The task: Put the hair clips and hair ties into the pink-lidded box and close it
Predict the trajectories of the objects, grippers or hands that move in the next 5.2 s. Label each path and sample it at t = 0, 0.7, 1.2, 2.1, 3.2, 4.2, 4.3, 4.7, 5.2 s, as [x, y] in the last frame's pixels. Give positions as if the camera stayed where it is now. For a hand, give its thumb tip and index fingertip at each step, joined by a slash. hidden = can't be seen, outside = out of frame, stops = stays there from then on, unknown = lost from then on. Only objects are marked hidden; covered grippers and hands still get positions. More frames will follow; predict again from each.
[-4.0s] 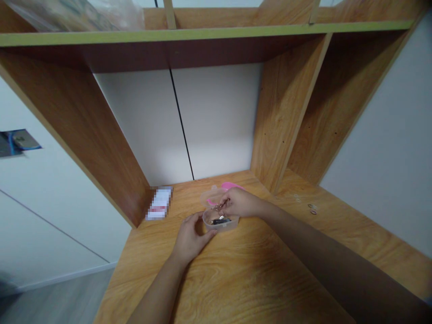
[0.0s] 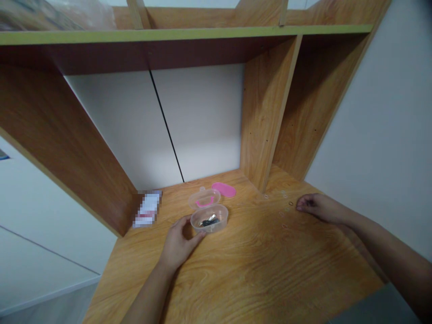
pink oval insert tray: [224, 190] [224, 190] [224, 190] [224, 190] [219, 194] [212, 217] stops
black hair tie: [291, 203] [287, 201] [250, 204] [264, 209] hidden [262, 208] stops
right hand: [295, 208]/[299, 211] [284, 203]/[291, 206] [250, 205]/[246, 204] [263, 205]/[266, 208] [225, 206]/[222, 194] [224, 225]/[217, 223] stops

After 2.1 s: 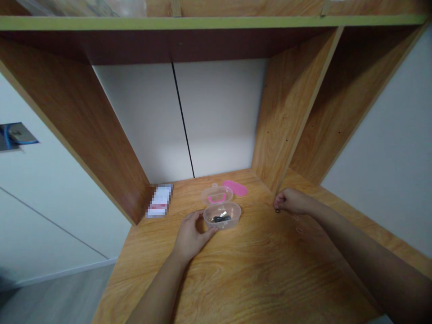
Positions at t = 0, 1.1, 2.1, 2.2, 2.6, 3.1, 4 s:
pink oval insert tray: [235, 188] [233, 192] [225, 213] stops
left hand: [216, 228]/[211, 213] [216, 227]/[212, 212] [218, 230]/[215, 206] [219, 230]/[218, 209] [218, 227]/[220, 212] [218, 228]/[219, 213] [217, 227]/[213, 206]
right hand: [277, 207]/[279, 210] [239, 204]/[236, 192] [238, 223]/[231, 221] [238, 225]/[231, 221] [236, 225]/[230, 221] [236, 225]/[230, 219] [277, 211]/[281, 214]

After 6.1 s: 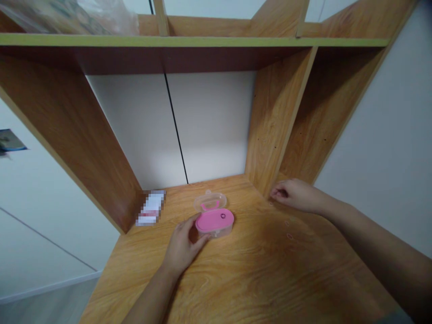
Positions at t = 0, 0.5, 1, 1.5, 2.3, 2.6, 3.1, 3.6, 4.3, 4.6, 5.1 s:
pink hair tie: [290, 236] [290, 236] [290, 236] [290, 236] [289, 235] [283, 233] [233, 216] [229, 219] [223, 224] stops
right hand: [273, 198]/[276, 201] [294, 220]/[292, 222] [290, 220]/[292, 224] [296, 234]/[293, 237] [294, 232]/[294, 234] [289, 231]/[290, 234] [236, 213]/[239, 215] [226, 220]/[230, 223] [270, 195]/[266, 196] [292, 198]/[292, 201] [290, 206]/[293, 207]

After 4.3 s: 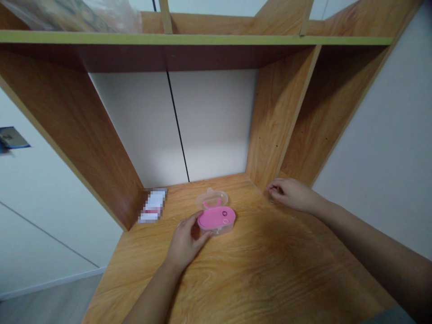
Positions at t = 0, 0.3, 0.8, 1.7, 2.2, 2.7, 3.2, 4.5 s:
pale yellow hair tie: hidden hidden [292, 203] [278, 202] [271, 202] [247, 207] [213, 212] hidden
right hand: [271, 193]/[268, 194] [293, 196]/[293, 199] [290, 204]/[294, 205] unknown

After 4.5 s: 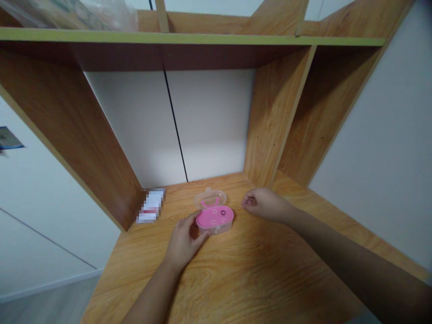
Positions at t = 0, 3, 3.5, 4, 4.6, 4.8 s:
light blue hair tie: hidden [287, 195] [288, 195] [269, 206] [211, 213] [211, 218]
right hand: [246, 207]/[247, 210] [289, 196]/[291, 198] [290, 197]/[292, 201] [268, 203]/[274, 208] [212, 212]/[214, 213] [211, 215]/[214, 219]

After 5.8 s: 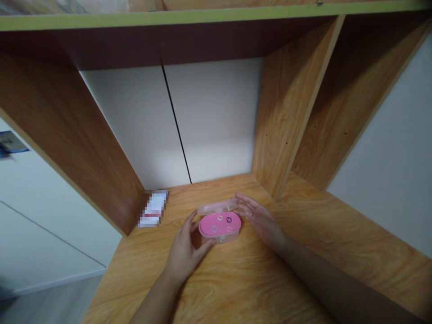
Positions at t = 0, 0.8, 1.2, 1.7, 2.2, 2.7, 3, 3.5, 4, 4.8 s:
left hand: [211, 240]/[197, 209] [212, 232]/[210, 220] [213, 230]/[210, 221] [220, 240]/[210, 219] [218, 240]/[209, 218] [218, 240]/[210, 218] [217, 239]/[210, 219] [218, 240]/[210, 218] [213, 243]/[202, 215] [214, 245]/[207, 227]
right hand: [245, 210]/[237, 196] [228, 228]/[233, 227] [227, 228]/[233, 227] [227, 244]/[232, 226] [227, 240]/[218, 221] [226, 240]/[218, 221] [226, 240]/[219, 221] [227, 240]/[221, 215] [233, 241]/[228, 208] unknown

